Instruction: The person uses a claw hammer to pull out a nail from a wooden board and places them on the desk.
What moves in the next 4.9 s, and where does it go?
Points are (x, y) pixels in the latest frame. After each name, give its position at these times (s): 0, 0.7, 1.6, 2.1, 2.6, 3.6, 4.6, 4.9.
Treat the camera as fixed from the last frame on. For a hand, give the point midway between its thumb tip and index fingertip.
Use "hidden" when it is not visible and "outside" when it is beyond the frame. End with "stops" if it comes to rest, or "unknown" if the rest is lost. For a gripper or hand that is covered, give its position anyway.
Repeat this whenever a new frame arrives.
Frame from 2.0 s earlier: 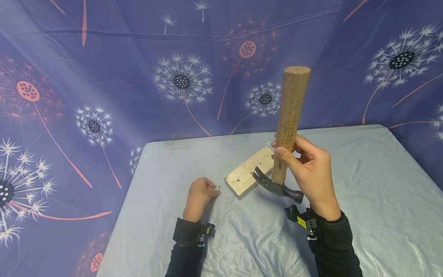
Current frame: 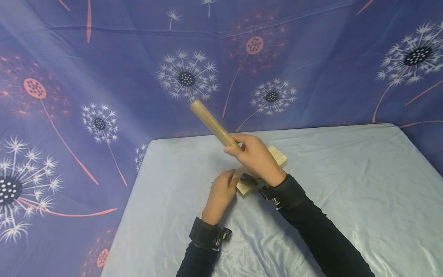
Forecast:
claw hammer with wooden handle: (230, 143) (257, 143) (291, 133) (305, 133) (303, 142) (324, 135) (290, 144) (266, 149)
small metal nail: hidden hidden hidden hidden (189, 152) (215, 186) stops
left hand: (237, 175) (238, 175) (247, 179) (238, 169) (190, 154) (214, 188) (259, 167) (265, 169)
right hand: (226, 143) (253, 148) (280, 144) (287, 143) (293, 145) (311, 139) (281, 149) (258, 158)

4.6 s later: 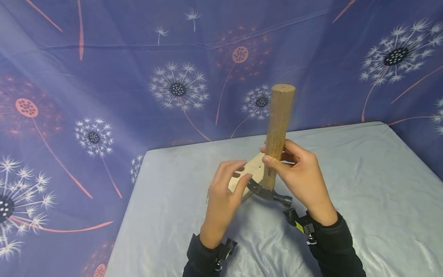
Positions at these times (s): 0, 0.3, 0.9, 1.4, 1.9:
claw hammer with wooden handle: (276, 146) (254, 153) (210, 158) (192, 173) (191, 194)
left hand: (248, 170) (254, 172) (211, 167) (196, 182) (193, 199)
right hand: (268, 151) (246, 161) (249, 156) (266, 151) (271, 153)

